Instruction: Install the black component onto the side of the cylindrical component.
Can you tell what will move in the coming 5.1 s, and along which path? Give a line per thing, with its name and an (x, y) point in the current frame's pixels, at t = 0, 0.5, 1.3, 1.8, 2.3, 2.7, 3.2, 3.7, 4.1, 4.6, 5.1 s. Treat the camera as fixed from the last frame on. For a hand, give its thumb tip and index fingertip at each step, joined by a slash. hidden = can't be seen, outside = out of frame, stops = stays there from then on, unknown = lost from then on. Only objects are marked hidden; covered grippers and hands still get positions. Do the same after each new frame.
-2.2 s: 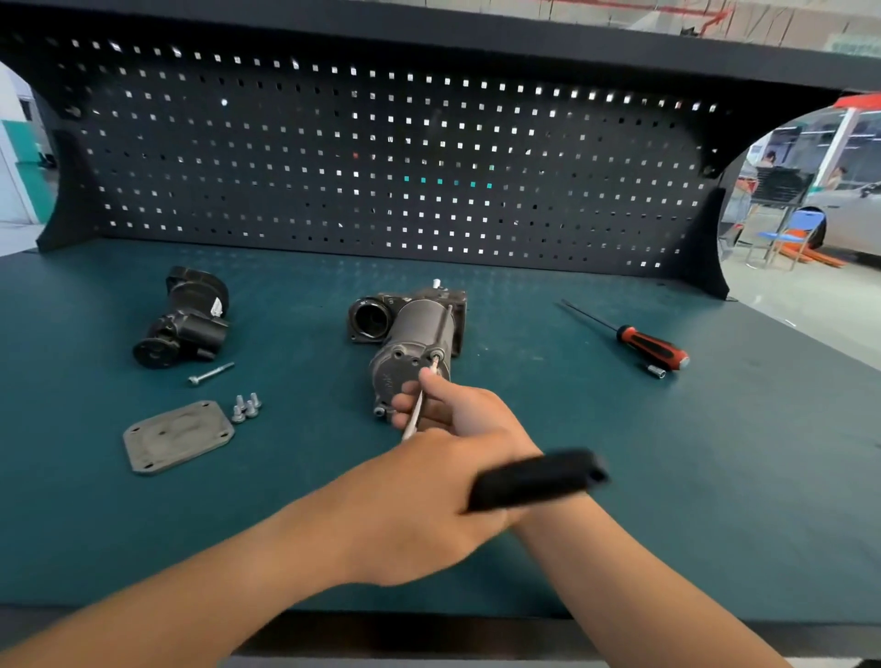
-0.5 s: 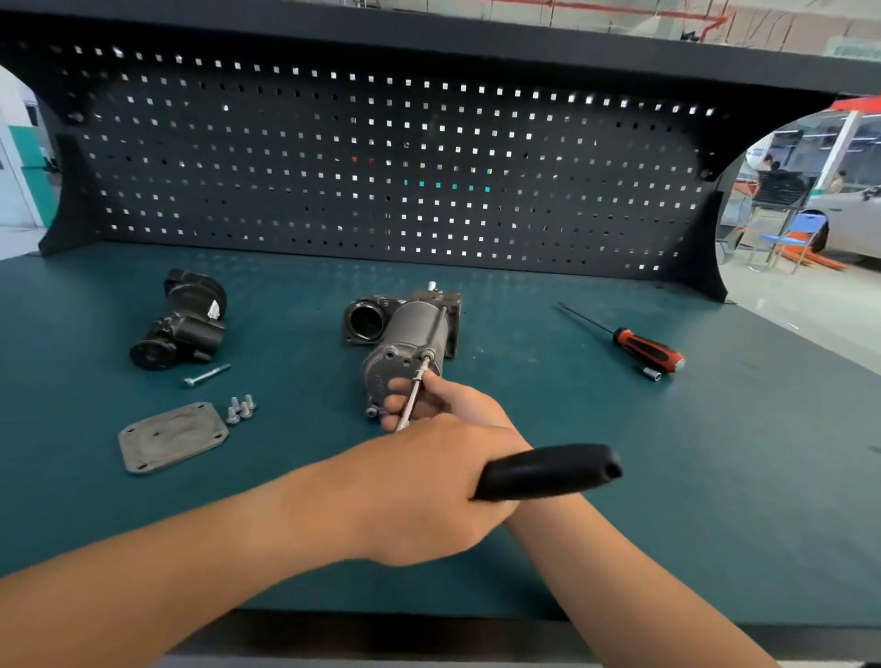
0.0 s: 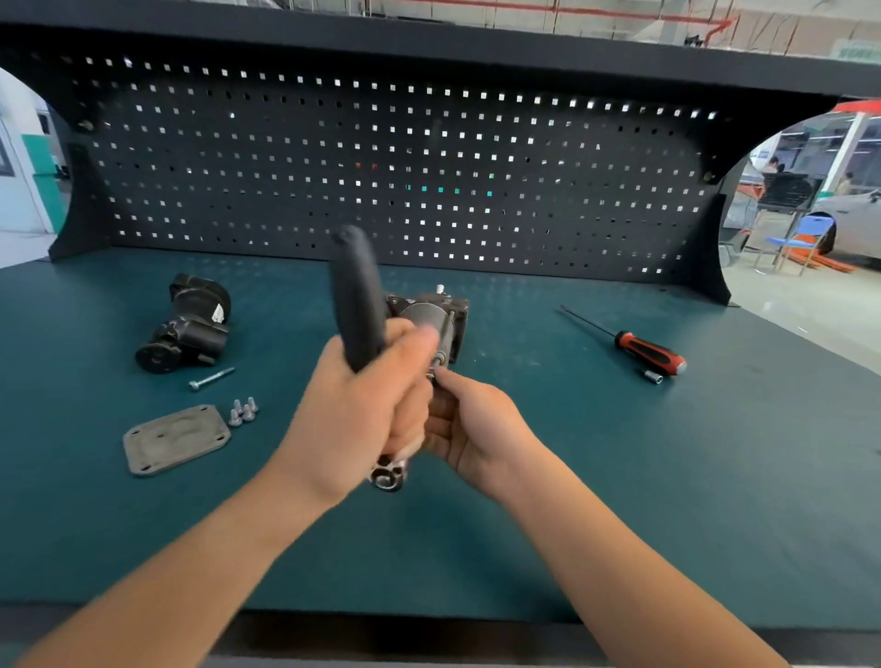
ratchet wrench with black handle and extension: (366, 351) (314, 376) (451, 452) (294, 374) (417, 460) (355, 412) (263, 414) (406, 378) (404, 438) (261, 456) (217, 426)
left hand: (456, 343)/(395, 389) (396, 340)/(350, 404) (491, 433)/(455, 470) (368, 340)/(330, 398) (488, 440)/(463, 474) (362, 421)/(399, 451) (188, 398)/(306, 452) (408, 393)/(409, 451) (417, 450)/(413, 489) (215, 424)/(327, 484) (173, 384)/(245, 458)
right hand: (431, 374)/(412, 391) (398, 370)/(383, 389) (398, 374)/(383, 395) (412, 373)/(386, 391) (411, 371)/(384, 391) (415, 369)/(383, 396) (414, 369)/(379, 391) (413, 372)/(393, 387) (409, 372)/(378, 392) (404, 392)/(373, 411) (348, 422)/(358, 468)

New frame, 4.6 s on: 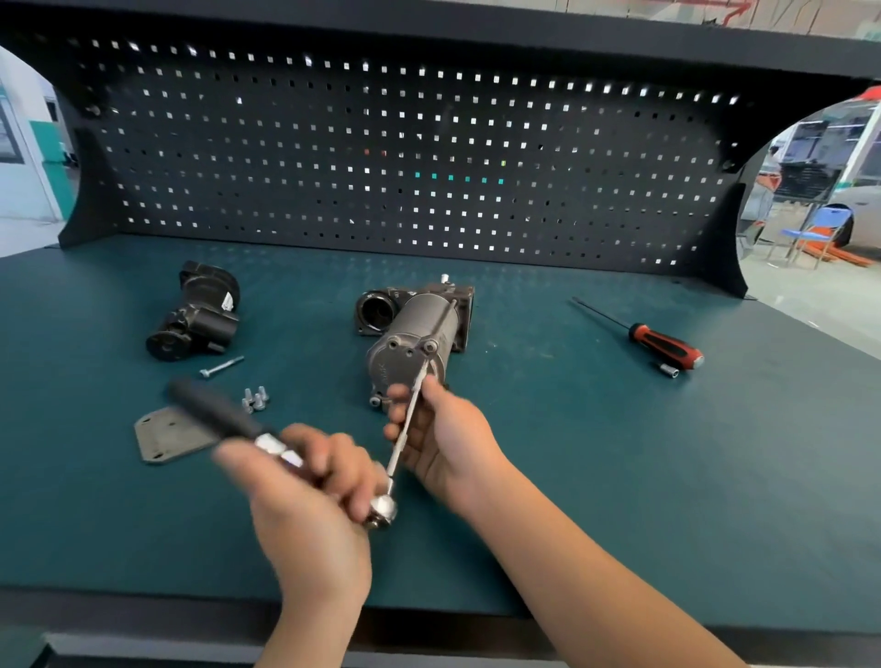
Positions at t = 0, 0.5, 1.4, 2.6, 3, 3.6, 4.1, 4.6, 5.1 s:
ratchet wrench with black handle and extension: (275, 449) (230, 417) (249, 433) (302, 421) (353, 481) (192, 409) (195, 405) (227, 424) (221, 432)
gray cylindrical motor assembly: (417, 333) (417, 333) (417, 333) (403, 342) stops
left hand: (229, 415)/(342, 478) (185, 373)/(259, 450) (219, 402)/(273, 473) (318, 436)/(344, 394) (418, 492)/(376, 480) (212, 366)/(236, 432) (214, 345)/(235, 432) (171, 342)/(227, 418) (164, 369)/(218, 430)
right hand: (417, 383)/(386, 403) (360, 414)/(370, 460) (352, 439)/(356, 448) (387, 339)/(388, 321) (373, 342)/(382, 329) (376, 339)/(380, 321) (378, 338)/(383, 319) (377, 346)/(399, 298) (378, 345)/(389, 316)

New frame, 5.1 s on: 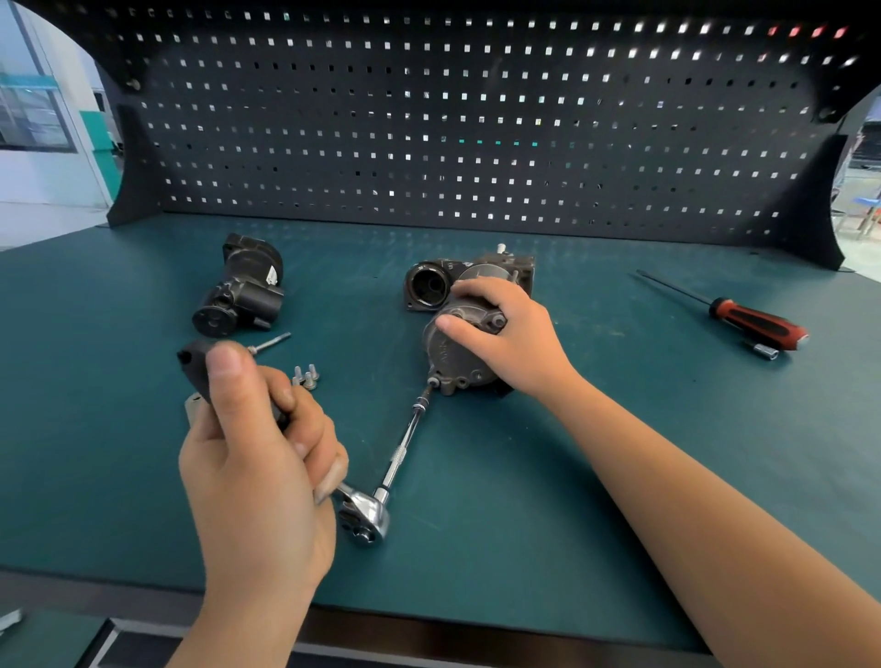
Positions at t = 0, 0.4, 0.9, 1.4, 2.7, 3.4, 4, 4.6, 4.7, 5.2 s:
ratchet wrench with black handle and extension: (278, 416) (315, 381) (414, 409) (278, 438) (371, 407) (298, 402) (249, 430) (351, 389) (236, 406) (529, 515)
left hand: (211, 339)/(274, 414) (347, 324)/(357, 419) (478, 386)/(436, 433) (136, 362)/(226, 397) (460, 376)/(408, 438) (370, 342)/(332, 407) (238, 331)/(236, 398) (453, 364)/(402, 410) (304, 320)/(283, 409) (625, 543)/(537, 527)
right hand: (437, 319)/(447, 287) (437, 307)/(443, 295) (438, 307)/(445, 295) (440, 306)/(440, 296) (429, 323)/(438, 298) (434, 320)/(440, 299) stops

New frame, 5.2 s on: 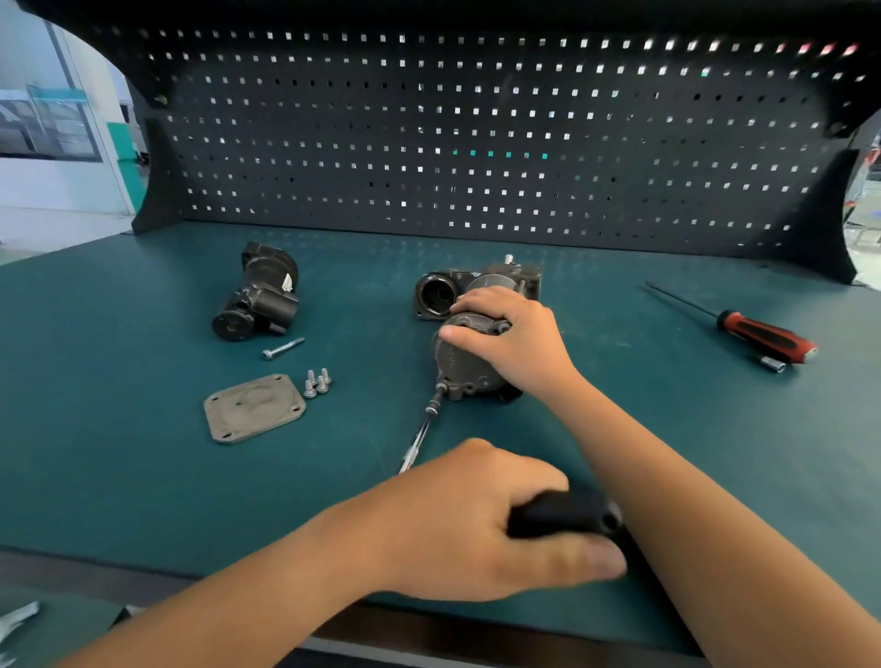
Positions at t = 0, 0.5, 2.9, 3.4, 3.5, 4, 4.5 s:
ratchet wrench with black handle and extension: (529, 516) (387, 409) hidden hidden hidden (307, 347) (333, 312)
left hand: (620, 545)/(536, 528) (373, 353)/(388, 434) unknown
right hand: (442, 330)/(449, 314) (440, 329)/(447, 311) (455, 376)/(480, 292) (455, 376)/(480, 293) (454, 376)/(479, 293) (452, 376)/(479, 293) (448, 381)/(473, 295)

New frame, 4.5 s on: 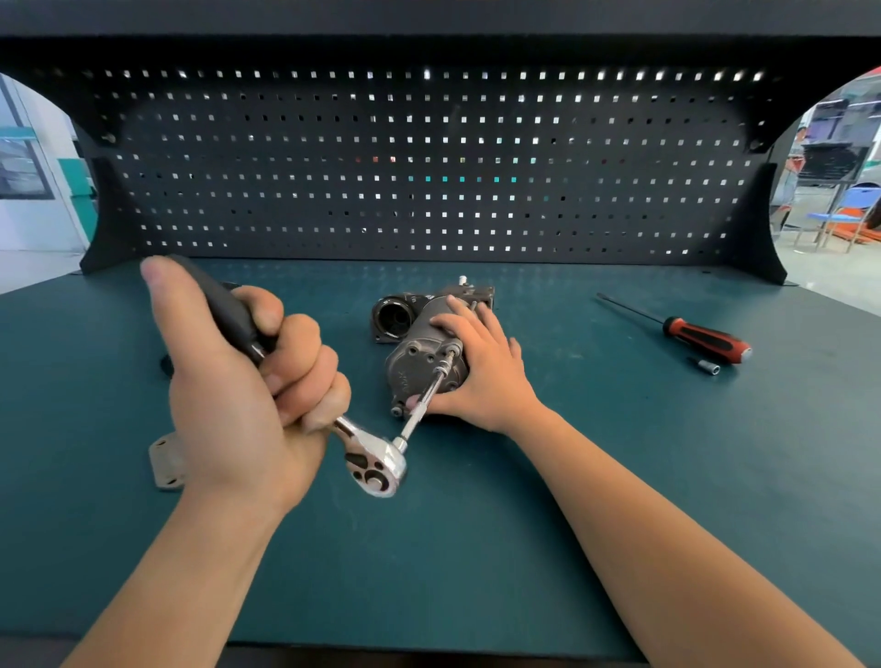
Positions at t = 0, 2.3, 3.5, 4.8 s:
ratchet wrench with black handle and extension: (259, 354) (296, 390) (287, 381) hidden
left hand: (160, 246)/(262, 334) (145, 265)/(293, 367) (146, 265)/(278, 368) unknown

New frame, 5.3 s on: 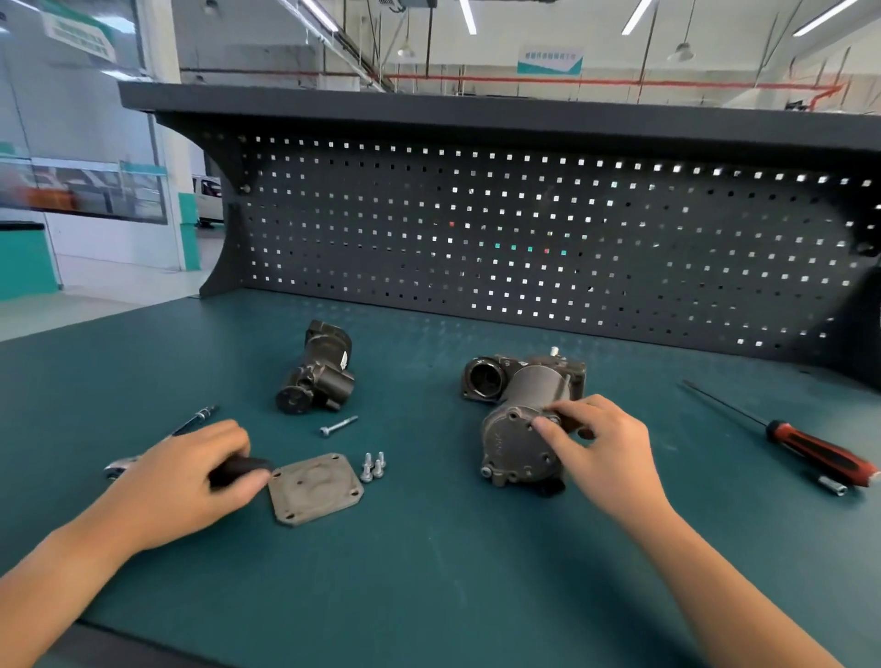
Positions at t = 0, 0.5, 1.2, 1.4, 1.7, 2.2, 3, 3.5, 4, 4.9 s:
ratchet wrench with black handle and extension: (186, 471) (173, 479) (138, 477) stops
gray cylindrical motor assembly: (527, 410) (568, 420) (574, 416) (567, 416) (567, 418) (569, 416) (579, 412) (608, 398) (640, 403) (611, 405)
left hand: (264, 478)/(227, 482) (259, 485)/(227, 484) (330, 398)/(319, 355) (331, 388)/(314, 350) (320, 375)/(302, 349) (320, 373)/(305, 350) (517, 442)/(498, 385) (645, 444)/(595, 389) (605, 427)/(606, 402) (591, 413)/(565, 414)
right hand: (535, 418)/(543, 407) (635, 438)/(630, 431) (583, 456)/(606, 405) (572, 452)/(599, 409) (575, 451)/(599, 408) (558, 454)/(619, 385) (569, 444)/(628, 389) (618, 411)/(652, 414) (628, 414)/(650, 480) (586, 442)/(607, 408)

